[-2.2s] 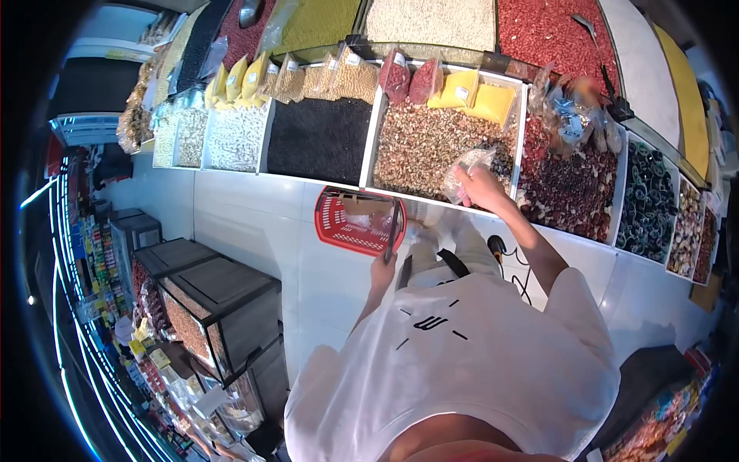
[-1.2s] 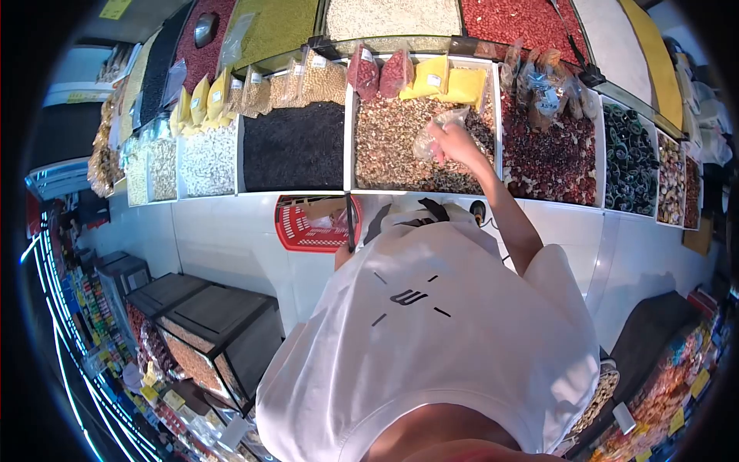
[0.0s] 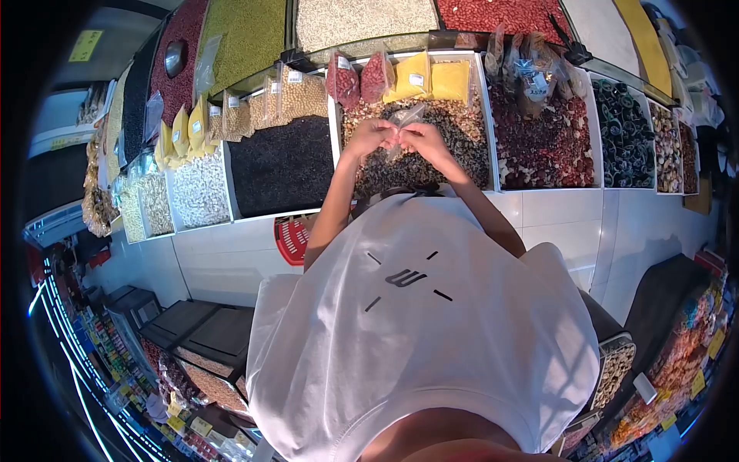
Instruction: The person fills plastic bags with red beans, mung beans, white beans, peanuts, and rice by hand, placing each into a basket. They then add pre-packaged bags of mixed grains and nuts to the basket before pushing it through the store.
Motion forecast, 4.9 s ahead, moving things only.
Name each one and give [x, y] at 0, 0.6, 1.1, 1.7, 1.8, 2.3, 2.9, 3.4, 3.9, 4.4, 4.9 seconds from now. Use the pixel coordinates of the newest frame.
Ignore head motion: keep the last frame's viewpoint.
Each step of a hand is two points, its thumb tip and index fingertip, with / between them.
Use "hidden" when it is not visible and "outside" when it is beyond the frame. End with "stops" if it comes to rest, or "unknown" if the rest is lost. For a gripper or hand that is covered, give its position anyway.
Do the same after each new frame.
clear bag of white beans: [400, 131] [400, 130] [400, 131] [403, 131] [404, 130] [404, 132] [402, 131] [392, 124] [391, 124] [393, 123] [390, 92]
left hand: [395, 132]/[397, 132] [396, 130]/[399, 132] [397, 131]/[399, 133] [402, 132]/[401, 137] [403, 131]/[403, 134] [406, 137]/[403, 138] [402, 126]/[402, 134] [367, 107]/[364, 117] [381, 131]/[369, 119] [374, 97]/[383, 78] [377, 134]/[377, 71]
right hand: [402, 136]/[399, 136] [405, 130]/[401, 137] [406, 129]/[400, 136] [406, 129]/[405, 134] [408, 128]/[406, 132] [410, 130]/[408, 133] [407, 126]/[407, 131] [415, 130]/[418, 139] [401, 106]/[410, 108] [431, 144]/[425, 78] [402, 143]/[389, 96]

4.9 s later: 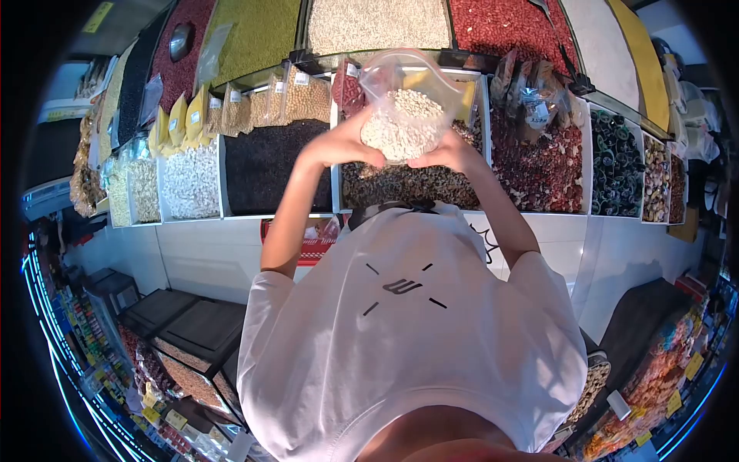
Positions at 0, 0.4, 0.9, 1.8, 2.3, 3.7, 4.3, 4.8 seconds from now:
red shopping basket: [312, 239] [312, 239] [312, 239] [312, 239] [312, 239] [312, 239] [279, 226] [300, 238]
clear bag of white beans: [404, 113] [399, 62] [395, 10] outside outside [380, 3] outside [338, 11]
left hand: [388, 155]/[393, 89] [400, 90]/[395, 68] outside/[392, 3] outside outside [351, 29]/[359, 34] [334, 232]/[330, 228] [340, 254]/[331, 249]
right hand: [410, 165]/[401, 115] [411, 92]/[402, 75] outside/[397, 6] outside outside [412, 38]/[419, 34] [365, 17]/[368, 13] [428, 160]/[427, 155]

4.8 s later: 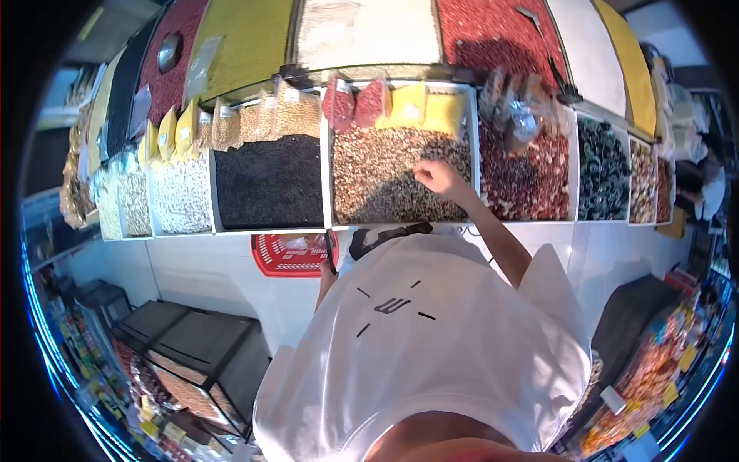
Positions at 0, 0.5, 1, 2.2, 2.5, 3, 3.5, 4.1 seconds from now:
red shopping basket: [293, 254] [324, 266] [338, 289] [427, 273] [414, 281] [371, 258] stops
clear bag of red peanuts: hidden hidden [390, 251] [390, 251] [390, 251] [390, 251] [388, 250] [380, 265]
left hand: [332, 267]/[322, 262] [369, 305]/[363, 305] [398, 292]/[393, 290] [483, 283]/[473, 280] [483, 284]/[479, 285] [411, 274]/[414, 274] [403, 257]/[400, 256] [401, 271]/[399, 271]
right hand: [418, 176]/[417, 171] [446, 257]/[445, 255] [461, 261]/[462, 260] [484, 282]/[476, 279] [463, 269]/[458, 268] [447, 276]/[444, 274] [439, 273]/[440, 271] [421, 282]/[423, 280]

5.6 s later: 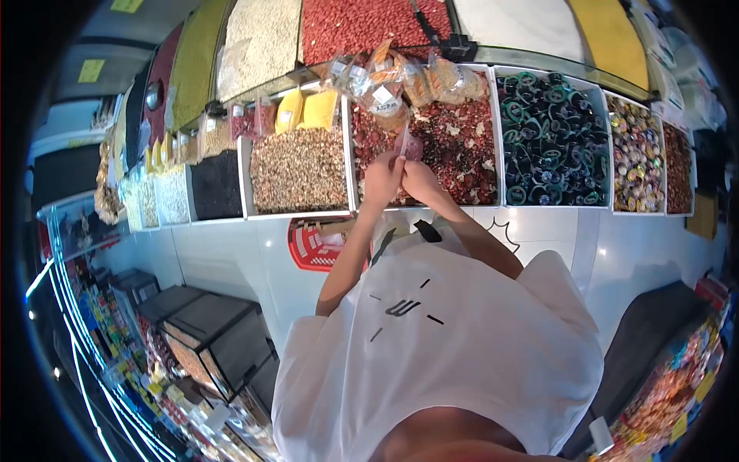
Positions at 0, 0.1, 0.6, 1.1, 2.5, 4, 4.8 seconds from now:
clear bag of red peanuts: [408, 147] [407, 146] [401, 156] [399, 154] [398, 160] [386, 145] [380, 70]
left hand: [401, 159]/[396, 156] [401, 154]/[396, 153] [397, 153]/[398, 162] [398, 163]/[399, 162] [399, 143]/[399, 148] [358, 123]/[364, 119] [386, 106]/[373, 75]
right hand: [400, 170]/[402, 171] [399, 171]/[402, 172] [401, 157]/[405, 162] [399, 155]/[400, 162] [403, 153]/[403, 162] [434, 151]/[438, 116] [382, 97]/[388, 61]

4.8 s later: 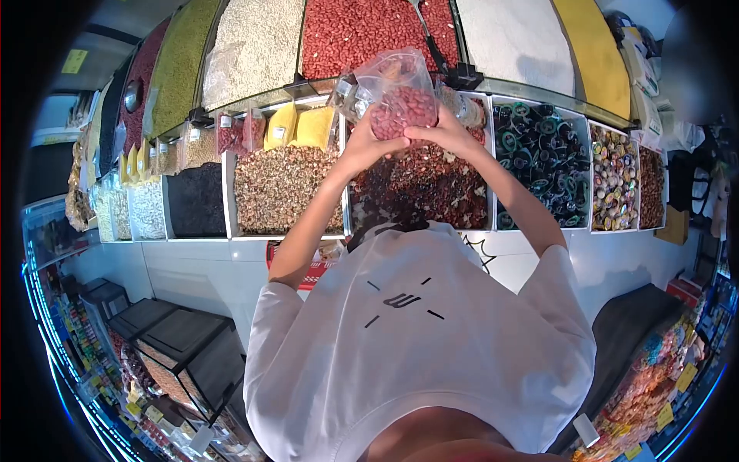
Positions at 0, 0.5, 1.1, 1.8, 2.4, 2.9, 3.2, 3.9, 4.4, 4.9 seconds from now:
clear bag of red peanuts: [401, 99] [371, 3] [375, 0] outside outside outside outside [411, 55] [417, 145] [327, 32]
left hand: [409, 141]/[394, 104] [373, 13]/[370, 15] outside outside outside outside outside [381, 96]/[380, 95] [374, 160]/[371, 161] [306, 41]/[309, 40]
right hand: [406, 130]/[410, 91] [379, 6]/[379, 9] outside outside outside outside outside [429, 62]/[422, 57] [444, 105]/[445, 100] [456, 109]/[463, 89]

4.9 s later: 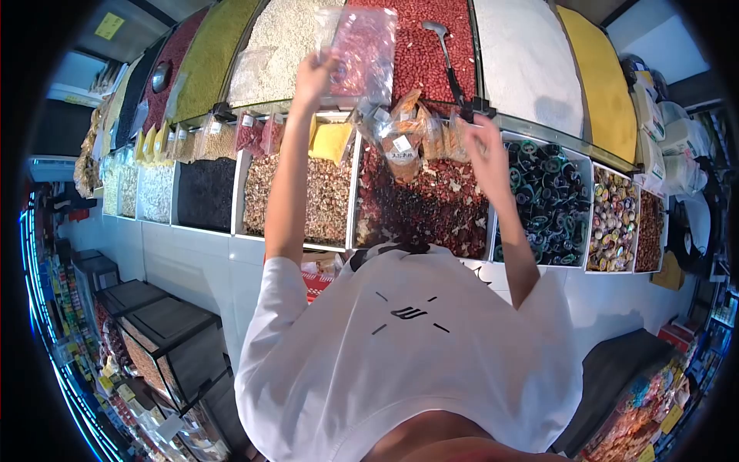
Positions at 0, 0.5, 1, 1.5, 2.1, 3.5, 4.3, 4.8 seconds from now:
red shopping basket: [319, 274] [319, 274] [319, 274] [309, 291] [357, 310] [373, 288] stops
clear bag of white rice: hidden hidden hidden hidden hidden [396, 269] [396, 270] [384, 279]
left hand: [338, 57]/[341, 57] [320, 79]/[304, 75] [332, 345]/[322, 339] [366, 306]/[364, 310] [406, 305]/[408, 309] [398, 272]/[398, 270] [400, 278]/[398, 277] [394, 284]/[395, 286]
right hand: [466, 139]/[475, 122] [468, 202]/[470, 196] [430, 233]/[428, 227] [429, 293]/[428, 288] [426, 349]/[421, 343] [428, 313]/[428, 310] [435, 305]/[436, 304] [420, 306]/[419, 302]

